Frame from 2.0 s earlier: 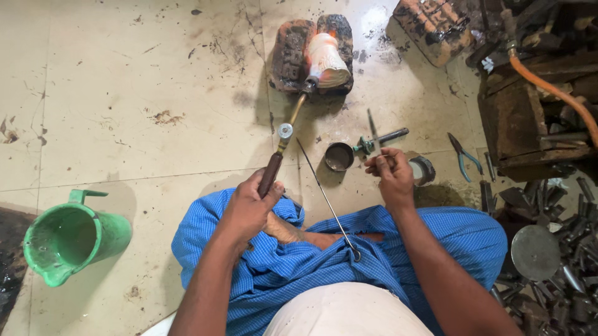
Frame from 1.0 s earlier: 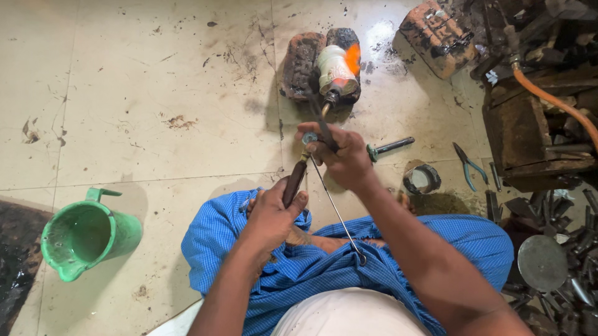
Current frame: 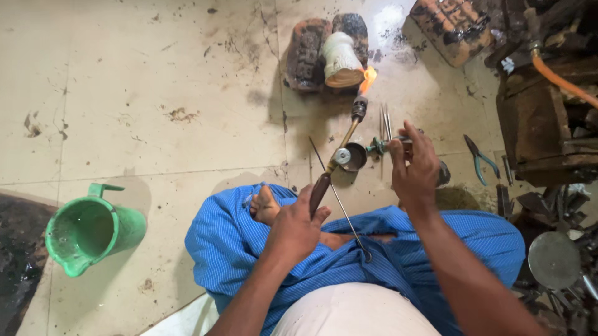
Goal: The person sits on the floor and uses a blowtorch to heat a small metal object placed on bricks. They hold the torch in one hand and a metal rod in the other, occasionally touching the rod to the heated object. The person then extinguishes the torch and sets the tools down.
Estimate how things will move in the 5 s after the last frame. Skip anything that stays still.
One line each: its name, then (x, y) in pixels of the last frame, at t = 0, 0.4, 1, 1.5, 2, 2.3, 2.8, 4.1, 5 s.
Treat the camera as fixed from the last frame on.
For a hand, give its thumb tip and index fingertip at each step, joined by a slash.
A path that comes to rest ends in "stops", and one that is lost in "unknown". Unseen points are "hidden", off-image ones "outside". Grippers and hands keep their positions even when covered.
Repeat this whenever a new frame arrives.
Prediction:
brass blowtorch with dark handle: (336, 163) (370, 168) (367, 171) (337, 228) (266, 100) (261, 128) (257, 114) (265, 110) (265, 110)
steel tweezers: (385, 126) (385, 126) (385, 126) (385, 126) (385, 126) (385, 126) (385, 126) (385, 126) (433, 128)
small metal bowl with white contents: (442, 173) (442, 173) (442, 173) (442, 173) (442, 173) (442, 173) (442, 173) (477, 136) (489, 134)
dark metal stake with green end: (384, 145) (384, 145) (384, 145) (384, 145) (384, 145) (384, 145) (384, 145) (384, 145) (463, 127)
left hand: (330, 208)/(313, 184) (361, 209)/(344, 189) (351, 215)/(338, 193) (283, 249)/(294, 213) (250, 145)/(246, 125) (241, 167)/(243, 143) (240, 155)/(243, 131) (242, 191)/(215, 175) (238, 193)/(217, 184)
right hand: (391, 147)/(401, 130) (375, 163)/(385, 158) (374, 164)/(378, 176) (401, 182)/(403, 188) (388, 183)/(397, 192) (386, 184)/(395, 192) (382, 185)/(393, 190) (478, 147)/(478, 122) (447, 143)/(448, 134)

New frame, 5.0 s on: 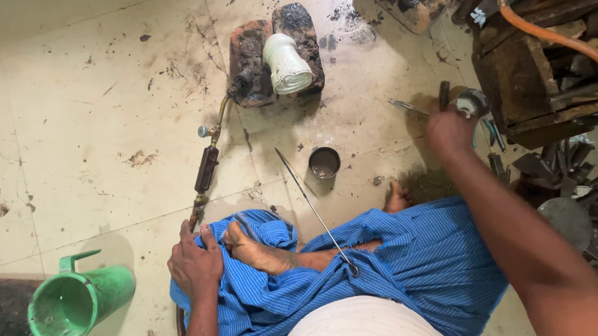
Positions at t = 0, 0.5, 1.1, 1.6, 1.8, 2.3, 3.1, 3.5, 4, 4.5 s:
steel tweezers: (411, 107) (444, 66) stops
teal-handled pliers: (487, 129) (487, 129) (487, 129) (487, 129) (487, 129) (487, 129) (470, 152) (487, 161) (388, 122) (322, 92)
long thin metal rod with ring end: (316, 212) (316, 212) (316, 212) (322, 183) (382, 151) (406, 99) (401, 96) stops
small dark round cup: (324, 162) (328, 152) (428, 105) (431, 95) stops
left hand: (206, 228)/(184, 222) (206, 226)/(187, 221) (207, 224)/(189, 220) (206, 225)/(189, 220) (207, 223)/(191, 217) (203, 222)/(188, 220) (202, 222)/(186, 219) (205, 219)/(191, 215) stops
right hand: (428, 123)/(428, 112) (325, 167)/(316, 151) (416, 123)/(426, 88) (345, 228)/(331, 189) (394, 179)/(390, 149) (442, 137)/(448, 135) (465, 136)/(492, 131) (492, 137)/(497, 140) (386, 127)/(379, 129) (317, 99)/(317, 108)

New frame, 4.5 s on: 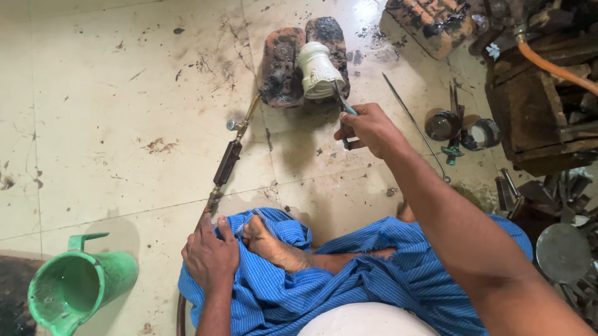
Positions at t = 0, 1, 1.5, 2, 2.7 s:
white vase-shaped metal vessel: (320, 71) (335, 56) (444, 14) (466, 27) (423, 6)
teal-handled pliers: (345, 110) (359, 105) (450, 114) (472, 125) (463, 103)
left hand: (223, 220)/(206, 217) (224, 215)/(208, 213) (217, 201)/(203, 196) (209, 196)/(196, 194) (206, 194)/(194, 194)
right hand: (342, 115)/(341, 124) (352, 117)/(345, 106) (432, 133)/(414, 110) (444, 142)/(429, 118) (429, 118)/(417, 102)

